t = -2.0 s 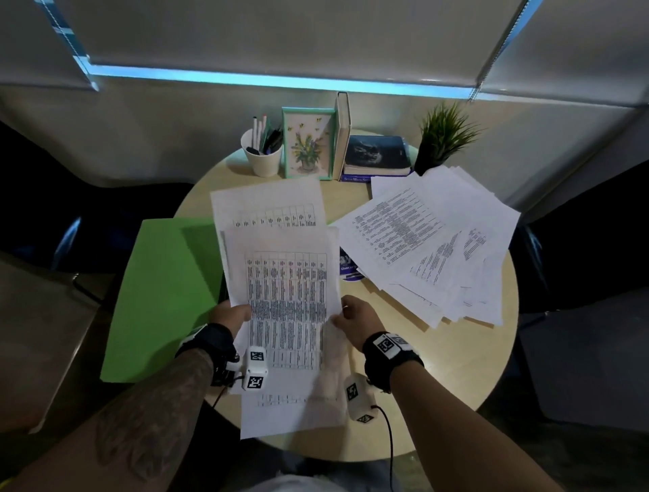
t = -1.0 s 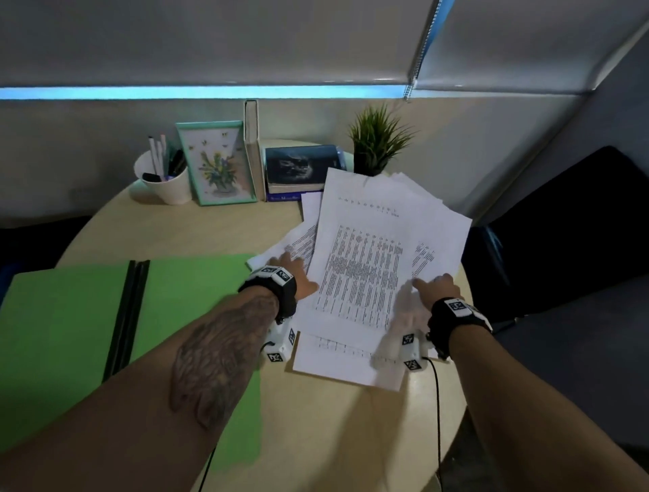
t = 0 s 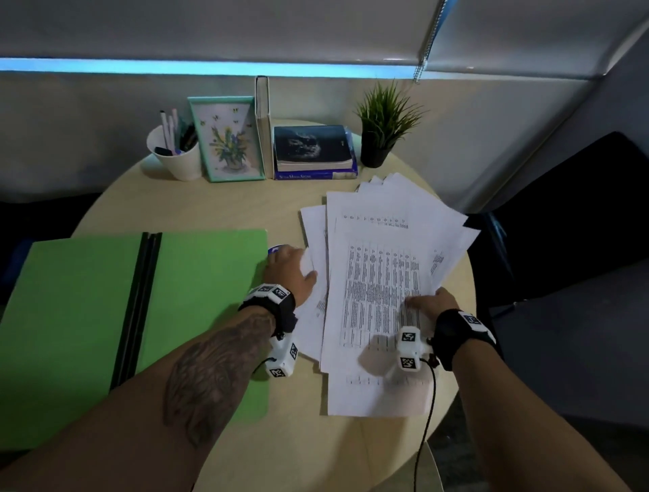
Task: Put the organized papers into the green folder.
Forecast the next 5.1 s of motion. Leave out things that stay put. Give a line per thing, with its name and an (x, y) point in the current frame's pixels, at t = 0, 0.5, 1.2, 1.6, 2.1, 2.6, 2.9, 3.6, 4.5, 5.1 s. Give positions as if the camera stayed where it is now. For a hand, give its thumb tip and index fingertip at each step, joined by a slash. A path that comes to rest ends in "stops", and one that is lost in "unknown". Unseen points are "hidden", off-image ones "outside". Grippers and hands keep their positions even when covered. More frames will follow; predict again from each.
stack of white printed papers: (377, 294) (362, 313) (361, 298) (354, 303) (364, 269) (367, 190) (368, 202) (358, 203) (346, 214) (344, 215)
left hand: (314, 272)/(303, 255) (297, 268)/(287, 255) (312, 279)/(289, 262) (317, 286)/(290, 283) (309, 263)/(294, 262) (311, 212)/(302, 208) (303, 228)/(292, 220) (293, 225)/(281, 207) (289, 185)/(281, 188) (295, 208)/(279, 190)
right hand: (404, 299)/(430, 295) (397, 309)/(418, 304) (391, 294)/(405, 300) (382, 305)/(392, 306) (402, 284)/(395, 284) (403, 237)/(403, 225) (396, 260)/(406, 245) (397, 254)/(408, 236) (384, 240)/(401, 230) (391, 245)/(407, 226)

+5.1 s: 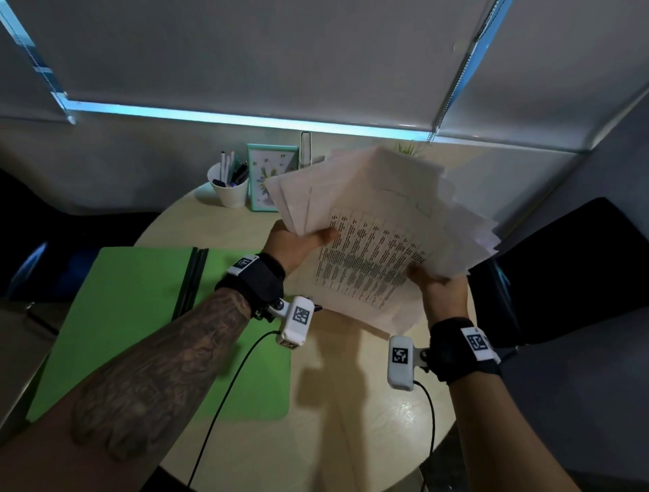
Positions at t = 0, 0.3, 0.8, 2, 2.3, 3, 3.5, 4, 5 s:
stack of white printed papers: (373, 241) (379, 253) (380, 224) (325, 352) (327, 349) (334, 350) (391, 230) (393, 254) (380, 241)
left hand: (336, 233)/(326, 219) (338, 241)/(330, 225) (345, 184)/(338, 179) (290, 344)/(275, 335) (287, 344)/(270, 333) (309, 334)/(293, 332) (333, 256)/(331, 243) (339, 246)/(337, 233) (326, 230)/(325, 218)
right hand: (408, 268)/(421, 254) (411, 271)/(422, 253) (404, 258)/(409, 248) (364, 361)/(366, 362) (375, 367)/(376, 366) (374, 374)/(374, 366) (420, 293)/(432, 273) (423, 284)/(450, 260) (424, 269)/(440, 255)

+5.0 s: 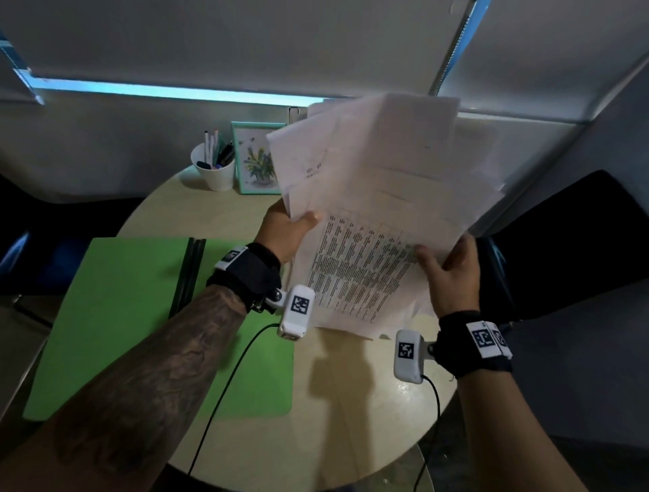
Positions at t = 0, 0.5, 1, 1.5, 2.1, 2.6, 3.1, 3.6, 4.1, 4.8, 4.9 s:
stack of white printed papers: (373, 223) (378, 217) (383, 215) (308, 293) (316, 310) (338, 344) (332, 345) (328, 345) (318, 343) (325, 352) (326, 355)
left hand: (316, 213)/(315, 200) (326, 224)/(322, 210) (326, 220)/(323, 208) (278, 302)/(275, 311) (286, 320)/(278, 336) (244, 297)/(245, 310) (263, 318)/(245, 308) (264, 313)/(247, 283) (308, 409)/(320, 344) (299, 403)/(322, 362) (295, 404)/(323, 364)
right hand: (420, 251)/(437, 235) (426, 236)/(421, 240) (415, 256)/(428, 242) (391, 316)/(398, 328) (376, 327)/(389, 336) (412, 353)/(411, 333) (391, 337)/(399, 329) (374, 346)/(399, 329) (341, 307)/(344, 269) (353, 323)/(364, 295) (355, 318)/(370, 307)

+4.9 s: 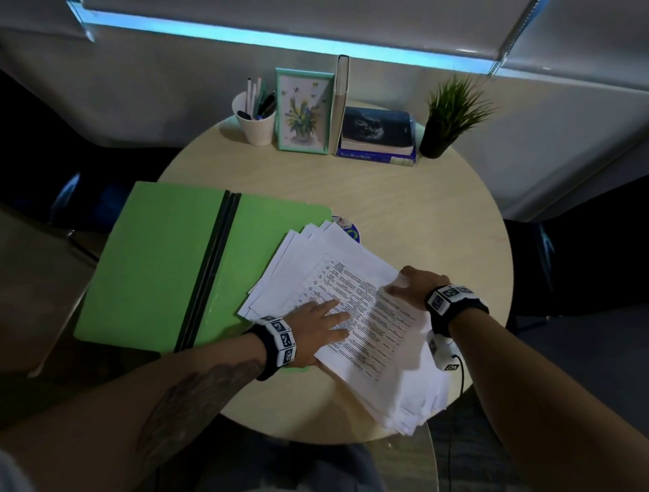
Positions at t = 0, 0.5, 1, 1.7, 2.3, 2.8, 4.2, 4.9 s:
stack of white printed papers: (350, 321) (359, 334) (398, 269) (449, 231) (452, 196) (442, 197) (467, 171) (454, 129)
left hand: (315, 362)/(346, 329) (312, 354)/(345, 334) (332, 263)/(313, 256) (366, 231)/(370, 225) (377, 185)/(379, 170) (382, 173)/(378, 154) (376, 201)/(376, 195) (367, 146)/(360, 126)
right hand: (384, 288)/(401, 280) (401, 319)/(406, 307) (444, 292)/(449, 290) (458, 268)/(491, 240) (487, 257)/(510, 229) (498, 236)/(518, 207) (464, 246)/(482, 225) (466, 194)/(500, 164)

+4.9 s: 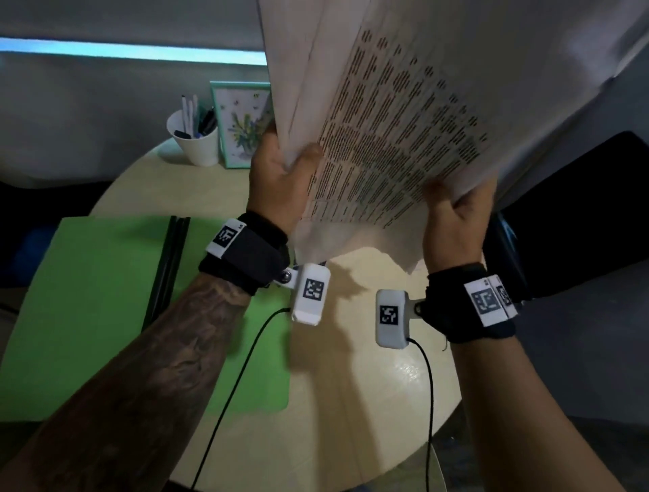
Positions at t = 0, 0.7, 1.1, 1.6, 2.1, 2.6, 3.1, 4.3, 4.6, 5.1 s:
stack of white printed papers: (406, 117) (384, 142) (367, 171) (375, 202) (392, 157) (400, 173) (389, 164) (399, 191) (386, 222) (380, 239)
left hand: (315, 147)/(304, 125) (313, 205)/(310, 190) (320, 222)/(308, 210) (315, 213)/(304, 191) (317, 188)/(311, 184) (323, 185)/(318, 156) (329, 141)/(327, 128) (298, 188)/(298, 175) (301, 232)/(301, 216) (296, 225)/(297, 213)
right hand: (430, 186)/(460, 150) (413, 217)/(428, 191) (405, 235)/(417, 203) (421, 228)/(433, 202) (431, 218)/(455, 190) (437, 222)/(465, 191) (473, 169)/(531, 147) (459, 226)/(471, 214) (438, 261)/(451, 248) (458, 260)/(461, 250)

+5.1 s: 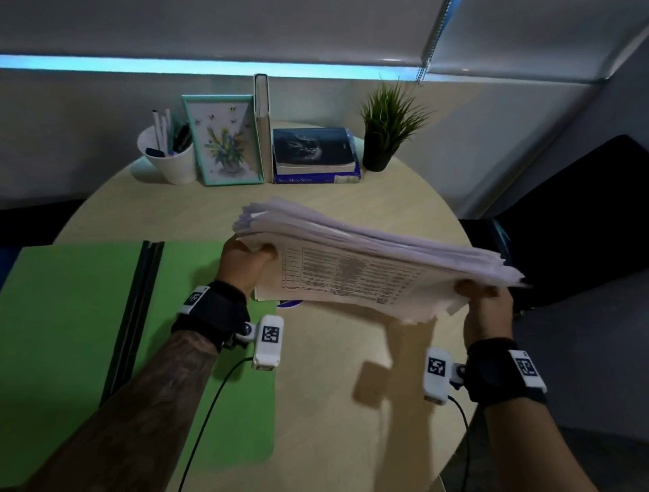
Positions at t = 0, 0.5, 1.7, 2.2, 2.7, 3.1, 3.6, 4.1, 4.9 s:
stack of white printed papers: (370, 266) (368, 268) (381, 172) (367, 219) (375, 218) (374, 223) (379, 237) (358, 237) (372, 195)
left hand: (276, 253)/(278, 239) (279, 256)/(282, 239) (314, 190)/(310, 172) (316, 238)/(308, 221) (314, 240)/(305, 212) (316, 229)/(306, 208) (323, 220)/(320, 200) (311, 224)/(304, 205) (313, 217)/(308, 198)
right hand: (456, 286)/(459, 275) (454, 287)/(462, 259) (430, 199)/(438, 180) (412, 247)/(430, 217) (418, 259)/(428, 228) (435, 233)/(451, 201) (427, 233)/(442, 207) (405, 239)/(409, 220) (417, 239)/(439, 207)

